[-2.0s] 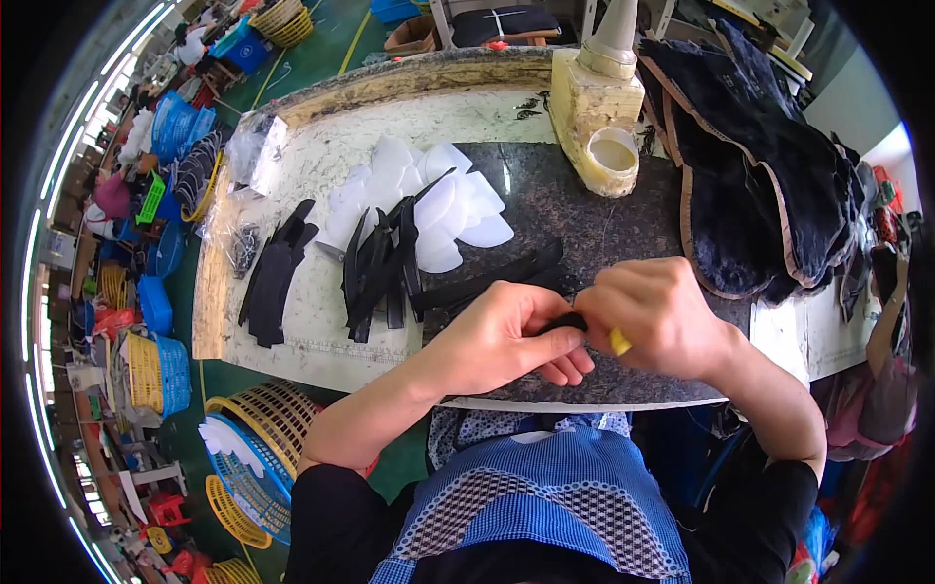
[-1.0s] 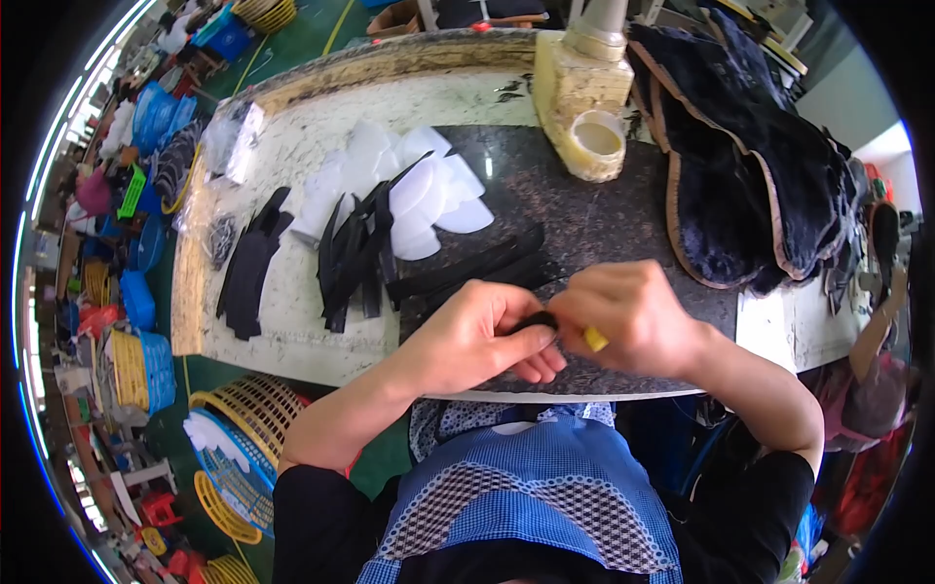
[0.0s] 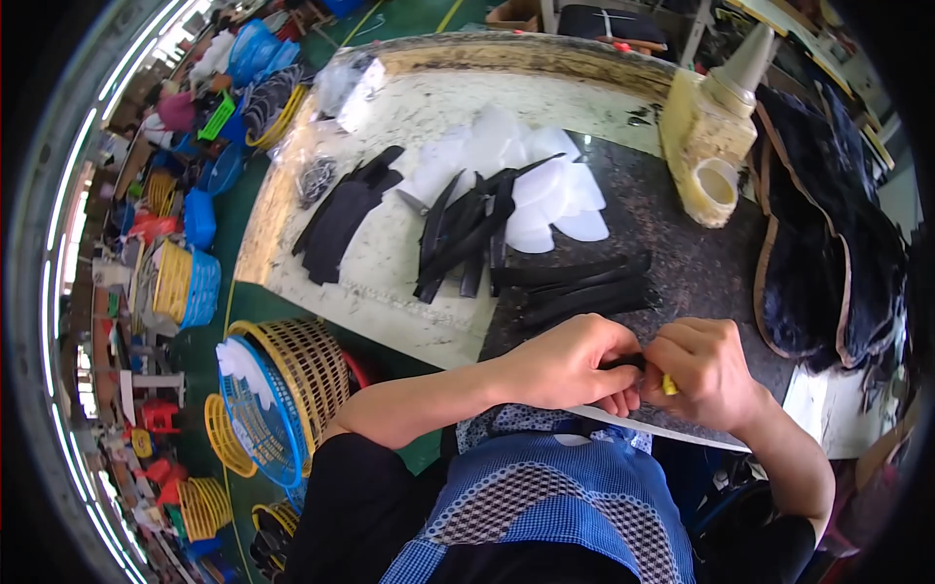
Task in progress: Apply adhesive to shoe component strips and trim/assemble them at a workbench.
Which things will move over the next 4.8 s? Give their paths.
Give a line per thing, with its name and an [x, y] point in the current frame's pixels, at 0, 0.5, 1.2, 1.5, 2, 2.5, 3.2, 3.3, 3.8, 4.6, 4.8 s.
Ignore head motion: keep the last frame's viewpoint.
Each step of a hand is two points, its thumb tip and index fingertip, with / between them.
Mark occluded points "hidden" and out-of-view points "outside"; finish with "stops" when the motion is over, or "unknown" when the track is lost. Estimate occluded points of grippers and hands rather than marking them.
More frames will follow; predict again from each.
yellow glue brush: [669, 385] [664, 381] [700, 322] [745, 292] [715, 307] [696, 296] [779, 258] [783, 251] [753, 230] [779, 227] [782, 223]
single black strip: [625, 361] [624, 365] [598, 335] [588, 292] [583, 313] [572, 325] [585, 317] stops
single black strip: [570, 272] [570, 272] [570, 272] hidden hidden hidden [604, 269] [605, 268] [540, 255] [509, 245] [509, 245]
stack of flat black strips: [337, 228] [337, 228] [337, 228] [337, 228] [337, 228] [337, 228] [337, 228] [337, 228] [337, 228] [357, 216] [355, 218]
left hand: [635, 380]/[635, 388] [629, 381]/[623, 391] [617, 344]/[622, 352] [606, 296]/[627, 296] [605, 294]/[619, 275] [602, 293]/[613, 277] [602, 276]/[602, 252] [601, 268]/[599, 250] [569, 228]/[578, 215] [360, 234]/[343, 215] [358, 232]/[343, 216]
right hand: [652, 379]/[667, 369] [653, 372]/[659, 367] [679, 298]/[678, 313] [763, 278]/[760, 275] [706, 324]/[727, 307] [668, 313]/[702, 298] [794, 252]/[789, 253] [796, 244]/[790, 246] [769, 222]/[763, 226] [823, 223]/[807, 221] [824, 215]/[809, 217]

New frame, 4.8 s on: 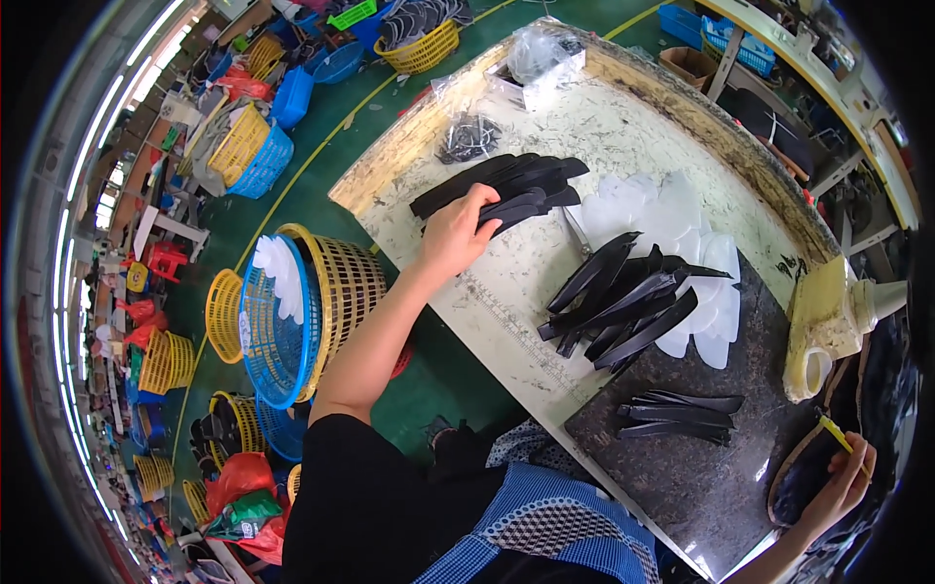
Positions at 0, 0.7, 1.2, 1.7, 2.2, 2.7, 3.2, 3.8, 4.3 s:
yellow glue brush: [839, 437] [840, 456] [834, 391] [810, 381] stops
blue-handled scissors: [577, 232] hidden hidden hidden hidden hidden hidden [606, 216] [601, 552]
stack of flat black strips: [507, 209] [676, 304] [751, 383] [717, 490] [650, 519] [634, 537] [505, 348] [499, 342] [578, 416]
left hand: [497, 221]/[490, 196] [683, 310]/[686, 287] [739, 396]/[745, 374] [699, 497]/[713, 470] [649, 527]/[644, 514] [638, 561]/[643, 544] [546, 350]/[537, 345] [521, 335]/[523, 336] [589, 408]/[599, 407]
right hand: [863, 445]/[853, 436] [861, 463]/[848, 458] [843, 400]/[841, 395] outside [679, 582]/[690, 577] [656, 577]/[681, 521] [613, 287]/[622, 255] [654, 154]/[653, 160] [624, 541]/[606, 516]

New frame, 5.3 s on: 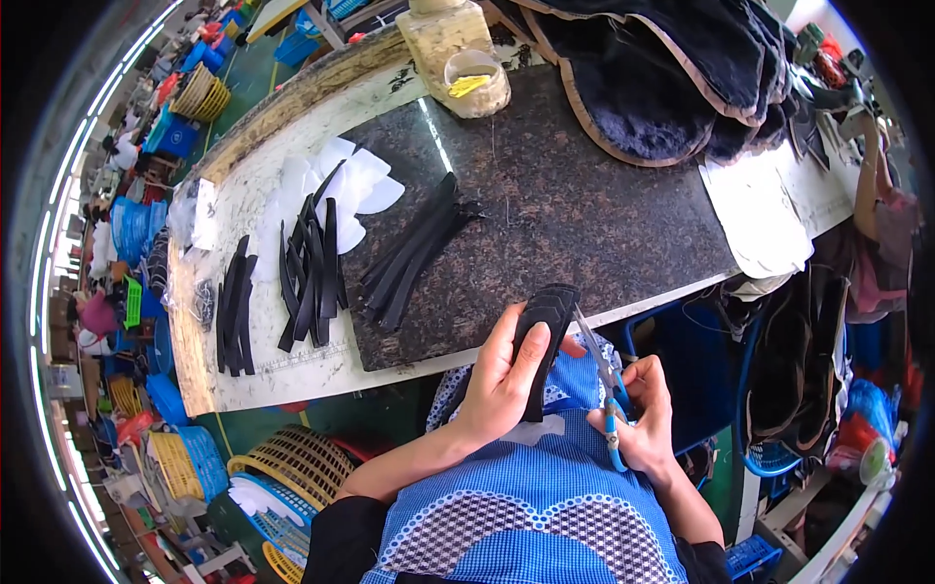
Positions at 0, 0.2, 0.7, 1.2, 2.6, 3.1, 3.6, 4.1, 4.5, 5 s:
blue-handled scissors: [608, 385] [604, 380] [609, 386] [636, 402] [655, 396] [631, 215] [580, 227] stops
stack of flat black strips: [539, 339] [540, 346] [552, 357] [577, 363] [609, 367] [319, 331] [292, 336] [401, 219] [419, 220] [414, 230]
bunch of narrow black strips: [415, 253] [415, 253] [415, 253] [415, 253] [415, 253] [415, 253] [432, 269] [508, 284] stops
left hand: [543, 326]/[559, 314] [547, 332]/[560, 319] [564, 346]/[574, 333] [591, 354]/[598, 345] [618, 360]/[623, 352] [309, 302]/[322, 303] [278, 311]/[294, 309] [419, 220]/[400, 196] [417, 277]/[384, 238] [244, 304]/[233, 306]
right hand: [587, 416]/[628, 384] [585, 411]/[626, 382] [584, 415]/[621, 390] [603, 425]/[627, 406] [631, 418]/[651, 407] [678, 255]/[685, 227] [472, 243]/[428, 232] [473, 212]/[457, 174] [457, 173]/[460, 158] [482, 189]/[479, 184]

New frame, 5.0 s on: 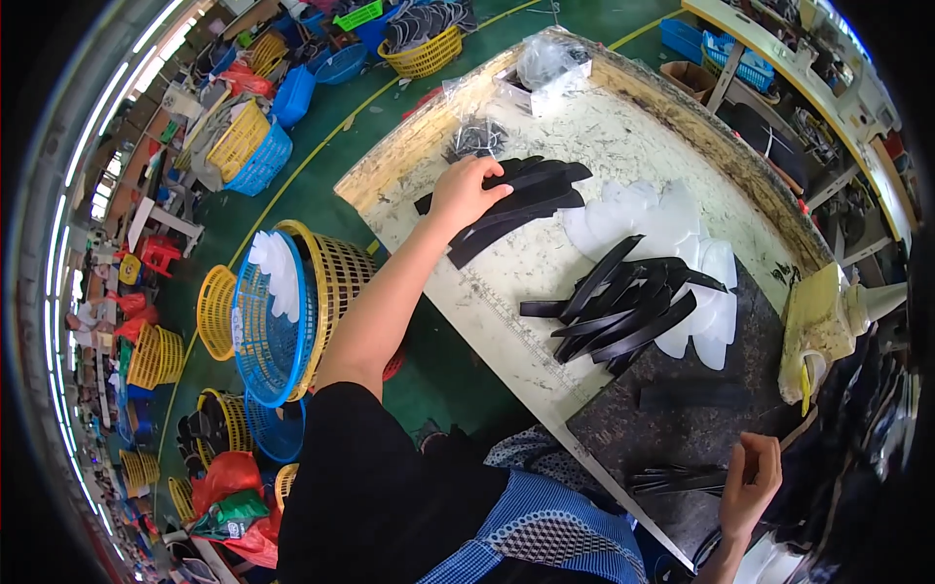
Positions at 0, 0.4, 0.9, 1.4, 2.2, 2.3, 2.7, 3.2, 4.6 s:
stack of flat black strips: [514, 190] [506, 185] [510, 197] [532, 210] [672, 473] [669, 478] [668, 482] [665, 480] [630, 530]
left hand: [511, 193]/[497, 177] [493, 165]/[491, 152] [483, 183]/[479, 171] [509, 240]/[513, 220] [660, 482]/[659, 493] [658, 474]/[659, 483] [672, 453]/[675, 460] [647, 519]/[660, 495] [646, 526]/[642, 533]
right hand: [743, 446]/[746, 444] [701, 416]/[704, 409] [499, 251]/[514, 210] [547, 239]/[539, 215] [722, 462]/[718, 453] [718, 481]/[723, 472] [688, 491]/[708, 480] [750, 470]/[722, 431] [717, 561]/[733, 553]

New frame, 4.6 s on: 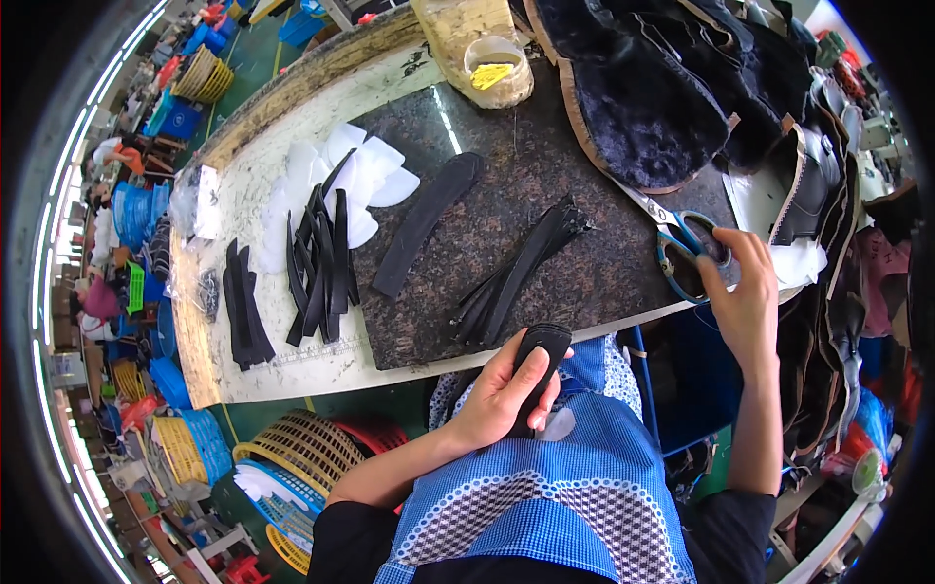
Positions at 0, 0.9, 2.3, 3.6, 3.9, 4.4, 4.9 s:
yellow glue brush: [492, 73] [492, 73] [492, 73] [541, 10] [476, 112] [433, 144] [432, 165]
blue-handled scissors: [673, 232] [649, 399] [693, 248] [625, 199] stops
stack of flat black strips: [536, 372] [611, 374] [414, 218] [415, 209] [415, 209] [415, 209] [410, 219]
left hand: [540, 352]/[568, 355] [625, 367]/[632, 359] [433, 176]/[438, 194] [431, 251]/[415, 235] [428, 250]/[419, 236] [423, 251]/[415, 239] [418, 256]/[410, 244]
right hand: [710, 264]/[714, 237] [608, 436]/[637, 402] [702, 283]/[720, 249] outside/[550, 1] [463, 112]/[471, 105] [436, 157]/[422, 142] [434, 179]/[417, 163]

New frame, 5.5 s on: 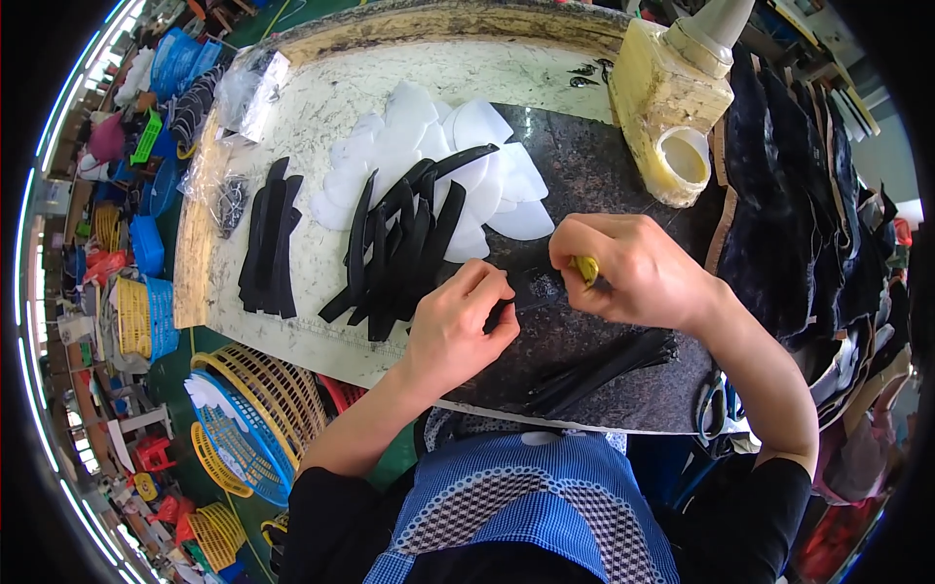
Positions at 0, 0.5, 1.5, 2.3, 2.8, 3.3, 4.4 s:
yellow glue brush: [586, 269] [638, 198] [636, 215] [718, 208] [754, 236] [639, 204] [630, 204]
stack of flat black strips: [523, 279] [527, 275] [537, 276] [511, 293] [368, 139] [368, 147] [368, 147]
left hand: [505, 307]/[502, 297] [509, 307]/[496, 305] [508, 307]/[501, 297] [499, 331]/[490, 330] [358, 140]/[356, 113] [533, 288]/[528, 276] [505, 299]/[499, 276]
right hand: [582, 271]/[579, 251] [622, 217]/[626, 199] [624, 221]/[627, 206] [717, 192]/[725, 183] [756, 227]/[760, 214] [632, 218]/[636, 198] [622, 220]/[627, 200]

